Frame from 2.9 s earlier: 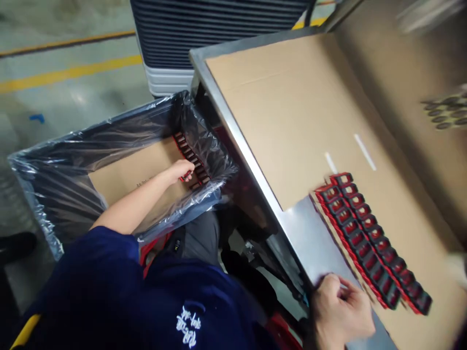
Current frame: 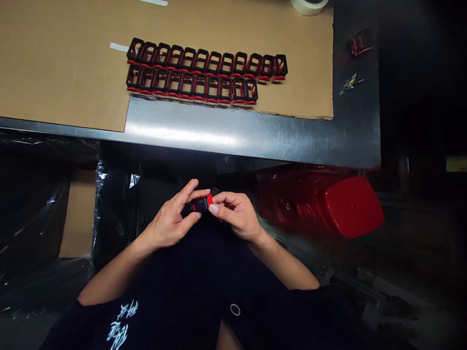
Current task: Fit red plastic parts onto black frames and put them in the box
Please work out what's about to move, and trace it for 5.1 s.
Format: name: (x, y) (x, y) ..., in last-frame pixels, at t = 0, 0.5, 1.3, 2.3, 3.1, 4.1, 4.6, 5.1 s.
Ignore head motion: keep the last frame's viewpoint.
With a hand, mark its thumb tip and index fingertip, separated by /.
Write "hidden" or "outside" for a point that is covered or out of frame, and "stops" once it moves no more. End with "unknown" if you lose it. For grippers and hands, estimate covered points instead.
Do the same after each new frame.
left hand: (199, 212)/(198, 177) (203, 219)/(195, 178) (207, 226)/(208, 188) (204, 220)/(187, 204) (195, 218)/(171, 186) (106, 174)/(108, 178) (130, 181)/(128, 181) (64, 170)/(69, 180)
right hand: (209, 206)/(207, 209) (202, 217)/(200, 216) (206, 210)/(208, 209) (205, 213)/(206, 205) (198, 198)/(192, 197) (183, 191)/(190, 190) (176, 191)/(183, 190) (233, 128)/(236, 127)

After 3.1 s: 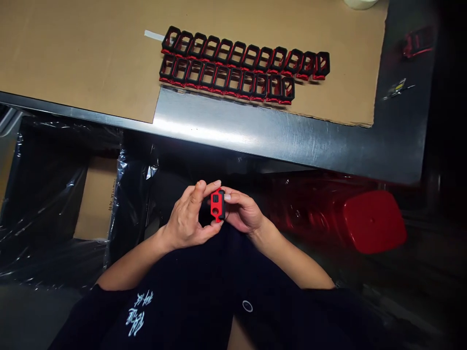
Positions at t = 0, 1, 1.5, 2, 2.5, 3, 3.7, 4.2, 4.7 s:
red and black plastic frame: (287, 90) (287, 90) (287, 90) (287, 90) (289, 87) (229, 173) (231, 198) (229, 196) (227, 200)
red and black plastic frame: (274, 88) (274, 88) (274, 88) (274, 88) (273, 86) (217, 170) (212, 203) stops
left hand: (217, 216)/(204, 182) (123, 164)/(124, 168) (144, 173)/(142, 172) (87, 155)/(90, 166) (171, 159)/(167, 150) (237, 166)/(231, 165) (216, 186)/(221, 187) (228, 205)/(224, 194) (230, 215)/(222, 194)
right hand: (223, 196)/(215, 195) (202, 187)/(207, 186) (194, 187)/(199, 186) (267, 127)/(267, 126) (271, 100)/(270, 93) (227, 200)/(226, 182) (223, 221)/(234, 177) (221, 216)/(232, 176) (226, 220)/(235, 180)

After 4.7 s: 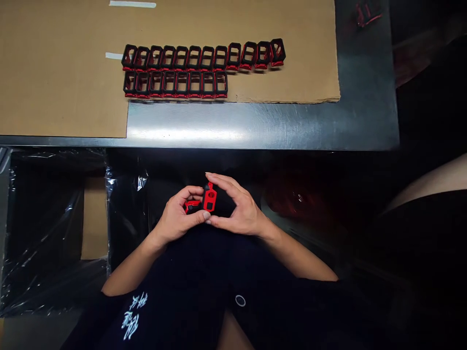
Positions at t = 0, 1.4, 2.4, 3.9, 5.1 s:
red and black plastic frame: (209, 198) (201, 200) (210, 209) (192, 211) (197, 218)
red and black plastic frame: (192, 205) (189, 209) (190, 217) (178, 216) (183, 226)
left hand: (211, 212)/(204, 193) (207, 216)/(198, 179) (213, 233)/(192, 187) (199, 221)/(184, 193) (198, 221)/(187, 206)
right hand: (208, 218)/(207, 178) (206, 215)/(201, 215) (214, 211)/(203, 203) (195, 208)/(195, 205) (197, 211)/(194, 213)

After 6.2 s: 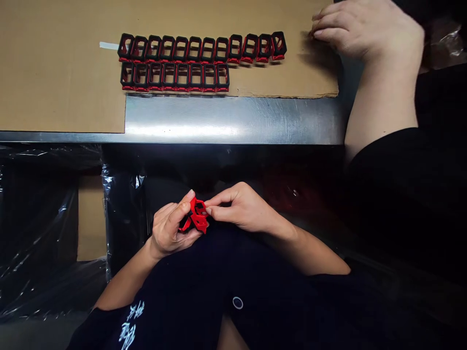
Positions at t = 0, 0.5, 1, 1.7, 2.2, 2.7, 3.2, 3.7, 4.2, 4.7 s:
red and black plastic frame: (198, 215) (202, 216) (203, 216) (200, 214) (200, 215) (200, 215) (195, 209) (134, 196) hidden hidden
red and black plastic frame: (185, 225) (188, 225) (189, 225) (187, 224) (188, 224) (185, 223) (183, 218) (124, 209) hidden hidden
left hand: (206, 222)/(190, 201) (207, 223)/(193, 199) (207, 223)/(195, 199) (206, 221)/(193, 199) (207, 220)/(193, 200) (208, 225)/(188, 197) (208, 226)/(182, 192) (140, 206)/(100, 184) (118, 182)/(119, 186) unknown
right hand: (206, 210)/(196, 209) (208, 211)/(200, 211) (210, 213)/(201, 211) (203, 209)/(202, 212) (205, 209)/(202, 212) (207, 186)/(210, 204) (212, 194)/(206, 188) (193, 192)/(193, 190) (199, 186)/(203, 183) (190, 187)/(198, 184)

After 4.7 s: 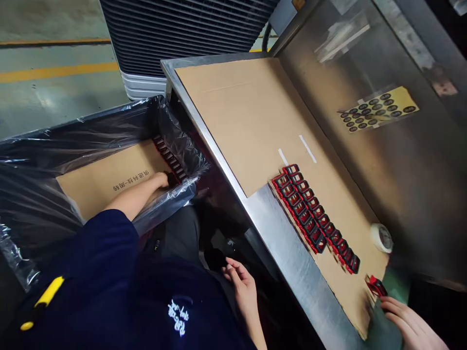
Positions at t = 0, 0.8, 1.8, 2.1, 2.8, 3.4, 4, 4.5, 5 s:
red and black plastic frame: hidden (271, 317) (267, 324) (271, 320) (265, 323) (263, 315) (263, 314) (263, 321) (270, 330)
right hand: (228, 263)/(225, 260) (250, 330)/(285, 296) (249, 336)/(285, 307) (262, 343)/(284, 310) (274, 340)/(263, 340) (274, 344)/(260, 333) (258, 333)/(253, 332) (270, 339)/(269, 321) (266, 337)/(272, 315)

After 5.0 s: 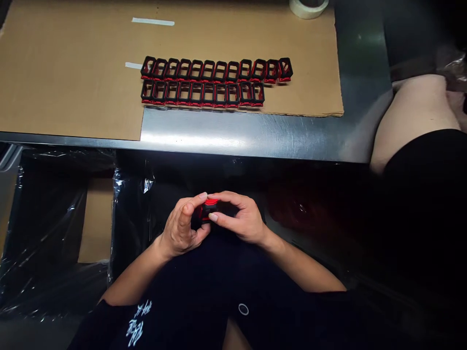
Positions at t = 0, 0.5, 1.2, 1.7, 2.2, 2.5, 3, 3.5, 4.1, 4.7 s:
red and black plastic frame: (258, 94) (258, 94) (258, 94) (258, 94) (258, 94) (260, 92) (255, 131) (223, 198) (218, 206) (216, 206)
red and black plastic frame: (246, 93) (246, 93) (246, 93) (246, 93) (246, 93) (246, 93) (243, 135) (209, 197) (201, 212) (198, 213)
left hand: (207, 218)/(191, 206) (214, 226)/(199, 185) (117, 186)/(116, 189) unknown
right hand: (210, 216)/(207, 199) (206, 204)/(203, 203) (191, 195)/(196, 193) (183, 198)/(189, 197) (242, 122)/(240, 108) (241, 101)/(243, 92) (243, 146)/(243, 143) (216, 228)/(227, 171) (208, 231)/(213, 186) (222, 233)/(223, 190)

